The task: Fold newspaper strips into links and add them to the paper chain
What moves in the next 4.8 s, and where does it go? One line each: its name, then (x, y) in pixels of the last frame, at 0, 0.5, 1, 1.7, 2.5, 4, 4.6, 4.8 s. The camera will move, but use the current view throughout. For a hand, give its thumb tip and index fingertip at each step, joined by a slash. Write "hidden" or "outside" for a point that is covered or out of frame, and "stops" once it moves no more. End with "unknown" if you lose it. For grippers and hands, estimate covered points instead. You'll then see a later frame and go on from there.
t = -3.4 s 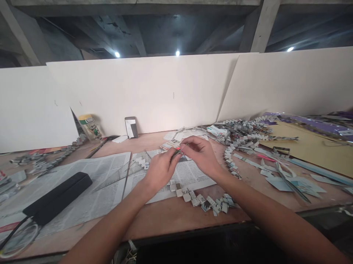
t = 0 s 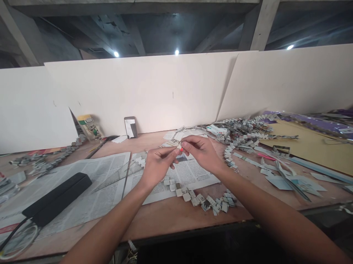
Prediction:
green-patterned newspaper strip: (179, 147) (179, 148) (179, 148) (179, 149) (195, 133) (171, 141) (170, 148) (171, 151)
left hand: (180, 150)/(183, 152) (180, 151)/(182, 153) (180, 153)/(176, 164) (181, 151)/(178, 164) (164, 147)/(164, 157) (168, 150)/(169, 156) (172, 150)/(172, 150) (171, 150)/(171, 150)
right hand: (182, 144)/(180, 146) (182, 145)/(180, 148) (183, 143)/(182, 146) (181, 147)/(182, 152) (210, 116)/(211, 123) (183, 130)/(182, 133) (172, 149)/(172, 150) (172, 152)/(173, 150)

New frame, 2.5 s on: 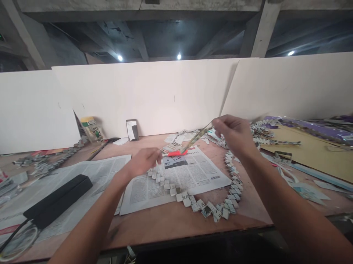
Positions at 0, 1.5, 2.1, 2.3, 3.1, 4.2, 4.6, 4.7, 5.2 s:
green-patterned newspaper strip: (196, 137) (172, 144) (172, 152) (172, 154) (174, 157) (172, 149) (172, 149) (172, 151) (170, 154)
left hand: (165, 150)/(165, 161) (170, 153)/(170, 159) (174, 153)/(173, 153) (173, 153)/(173, 154) (174, 157)/(179, 156) (167, 153)/(167, 153) (165, 150)/(167, 151) (165, 151)/(167, 152) (168, 153)/(169, 157)
right hand: (212, 121)/(213, 128) (185, 134)/(183, 137) (173, 153)/(174, 154) (173, 156)/(175, 153) (183, 154)/(180, 155) (179, 150)/(178, 151) (180, 149)/(181, 152) (179, 152)/(179, 154) (175, 156)/(182, 163)

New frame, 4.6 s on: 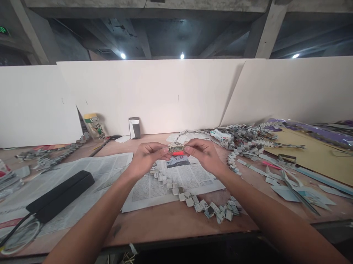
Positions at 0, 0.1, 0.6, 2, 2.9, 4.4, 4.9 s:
green-patterned newspaper strip: (176, 149) (176, 150) (174, 153) (177, 142) (177, 148) (176, 139) (184, 137)
left hand: (169, 149)/(171, 150) (169, 151)/(171, 152) (172, 152)/(173, 157) (180, 148)/(184, 155) (176, 152)/(179, 148) (177, 154)/(179, 151) (178, 155)/(179, 154)
right hand: (185, 148)/(185, 152) (183, 151)/(183, 154) (179, 155)/(185, 163) (181, 148)/(179, 159) (182, 151)/(182, 147) (182, 155)/(177, 151) (183, 154)/(182, 154)

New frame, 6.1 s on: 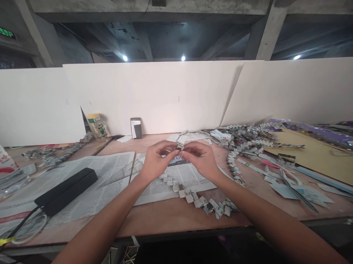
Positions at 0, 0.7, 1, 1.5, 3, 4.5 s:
green-patterned newspaper strip: (180, 147) (178, 145) (178, 147) (176, 142) (177, 139) (186, 139)
left hand: (179, 151)/(179, 148) (179, 152)/(181, 153) (177, 153)/(182, 155) (173, 151)/(178, 150) (176, 155)/(182, 153) (182, 152)/(184, 147)
right hand: (181, 153)/(183, 150) (182, 152)/(181, 152) (181, 156)/(178, 155) (180, 162)/(175, 163) (184, 157)/(179, 155) (182, 148)/(186, 151)

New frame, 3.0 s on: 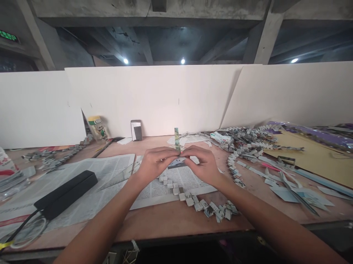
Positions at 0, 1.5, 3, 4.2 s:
green-patterned newspaper strip: (177, 142) (187, 142) (181, 148) (182, 152)
left hand: (177, 158)/(182, 156) (183, 155)/(185, 149) (183, 155)/(182, 158) (176, 147)/(174, 150)
right hand: (184, 160)/(179, 158) (183, 151)/(186, 154) (185, 147)/(188, 149) (185, 160)/(183, 157)

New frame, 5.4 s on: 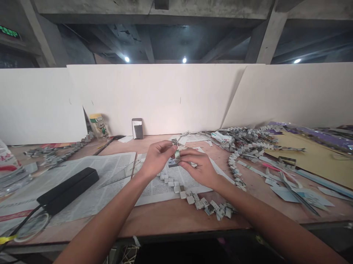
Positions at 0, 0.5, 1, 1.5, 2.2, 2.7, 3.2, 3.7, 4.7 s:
green-patterned newspaper strip: (176, 150) (178, 150) (183, 149) (182, 148) (182, 148) (184, 152) (183, 150) (176, 130) (168, 174)
left hand: (178, 146)/(178, 153) (180, 148)/(181, 154) (181, 154)/(188, 147) (181, 151)/(187, 147) (181, 151)/(184, 150) (184, 155)/(187, 153) (183, 154)/(185, 153) (179, 133)/(179, 129) (154, 150)/(154, 149)
right hand: (181, 163)/(176, 164) (181, 155)/(184, 154) (186, 148)/(185, 151) (187, 152)/(183, 150) (186, 151)/(186, 149) (187, 154)/(187, 155) (186, 152)/(184, 153) (180, 131)/(182, 131) (170, 169)/(170, 170)

